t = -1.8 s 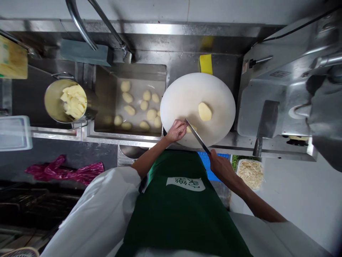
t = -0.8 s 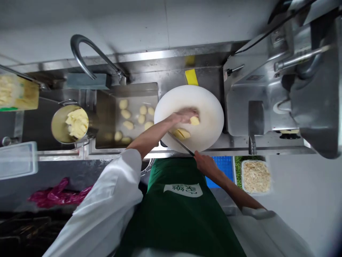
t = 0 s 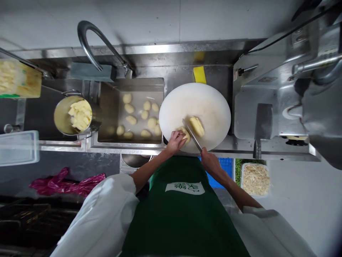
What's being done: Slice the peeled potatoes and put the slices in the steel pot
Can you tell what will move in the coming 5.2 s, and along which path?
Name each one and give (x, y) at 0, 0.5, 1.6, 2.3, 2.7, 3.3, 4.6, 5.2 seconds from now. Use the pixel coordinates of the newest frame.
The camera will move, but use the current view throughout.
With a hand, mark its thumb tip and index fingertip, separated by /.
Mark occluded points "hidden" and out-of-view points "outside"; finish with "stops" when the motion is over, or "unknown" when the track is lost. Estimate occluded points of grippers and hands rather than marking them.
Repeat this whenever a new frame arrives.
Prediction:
cleaver with black handle: (193, 136) (193, 138) (194, 140) (188, 137) (188, 137) (187, 137) (190, 143) (189, 140)
right hand: (203, 154)/(202, 153) (204, 160)/(203, 158) (206, 162)/(205, 160) (198, 155)/(199, 155) (199, 157)/(200, 157) (197, 154)/(197, 155) (201, 163)/(202, 164) (198, 160)/(200, 161)

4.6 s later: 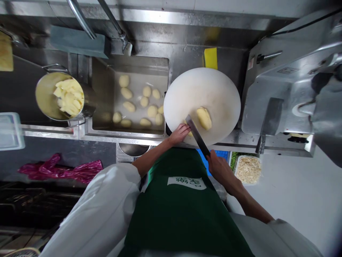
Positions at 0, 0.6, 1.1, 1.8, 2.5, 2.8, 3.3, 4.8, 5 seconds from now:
cleaver with black handle: (197, 136) (195, 132) (190, 129) (189, 129) (188, 130) (191, 131) (188, 129) (209, 143) (210, 142)
left hand: (188, 133)/(192, 130) (187, 133)/(192, 131) (186, 135)/(189, 133) (187, 135)/(190, 133) (186, 136)/(190, 133) (187, 136)/(190, 133) (186, 137)/(188, 135) (182, 123)/(185, 116) (189, 133)/(197, 125)
right hand: (208, 158)/(209, 158) (205, 154)/(206, 155) (198, 147)/(199, 147) (198, 148)/(199, 149) (197, 148)/(198, 149) (199, 151)/(201, 152) (197, 148)/(198, 149) (222, 165)/(223, 165) (220, 165)/(221, 165)

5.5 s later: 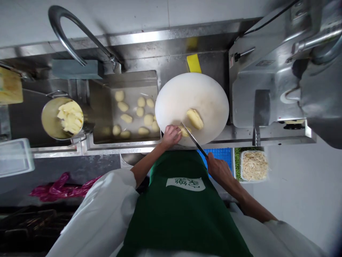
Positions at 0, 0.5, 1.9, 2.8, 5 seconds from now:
cleaver with black handle: (193, 139) (192, 139) (209, 119) (177, 128) (186, 118)
peeled potato half: (195, 119) (195, 119) (198, 118) (176, 121) hidden
peeled potato half: (183, 131) (183, 132) (196, 119) (172, 123) hidden
left hand: (180, 134)/(181, 131) (183, 134)/(184, 131) (208, 128)/(203, 113) (181, 128)/(176, 116) (116, 120)/(114, 122)
right hand: (208, 160)/(209, 161) (203, 158)/(204, 159) (213, 131)/(215, 134) (175, 140)/(178, 142) (185, 131)/(190, 135)

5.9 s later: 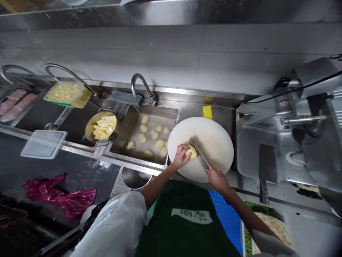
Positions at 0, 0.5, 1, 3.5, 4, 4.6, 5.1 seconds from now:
cleaver with black handle: (199, 154) (202, 160) (192, 150) (203, 152) (205, 156) (208, 159) (213, 164)
left hand: (191, 154)/(190, 150) (191, 154)/(192, 153) (192, 154)/(194, 153) (122, 120)/(122, 118) (205, 155)/(207, 152) (205, 154)/(208, 150) (209, 157)/(210, 153)
right hand: (208, 170)/(209, 171) (215, 181)/(216, 183) (201, 164)/(202, 166) (212, 172)/(211, 170) (211, 172)/(208, 170) (214, 173)/(210, 174) (218, 180)/(214, 181)

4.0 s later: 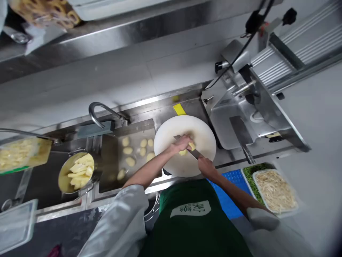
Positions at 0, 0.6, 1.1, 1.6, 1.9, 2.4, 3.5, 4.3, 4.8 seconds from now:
cleaver with black handle: (191, 150) (194, 152) (200, 154) (198, 153) (196, 153) (196, 153) (192, 151) (189, 150) (192, 152)
peeled potato half: (191, 146) (192, 144) (194, 143) (196, 139) stops
left hand: (191, 149)/(192, 146) (191, 148)/(192, 143) (195, 149)/(195, 145) (167, 136)/(168, 137) (184, 148)/(185, 147) (184, 148)/(186, 147) (183, 149)/(185, 148) stops
right hand: (201, 162)/(199, 161) (204, 161)/(201, 164) (209, 166)/(207, 168) (209, 166)/(210, 171) (207, 167)/(208, 172) (208, 165)/(210, 170) (204, 163)/(207, 167) stops

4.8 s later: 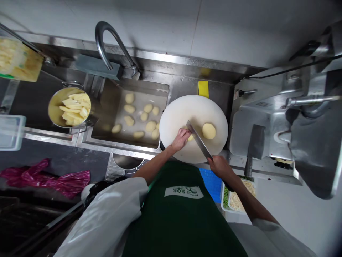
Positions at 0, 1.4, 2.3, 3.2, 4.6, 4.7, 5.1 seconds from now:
cleaver with black handle: (199, 141) (194, 136) (194, 140) stops

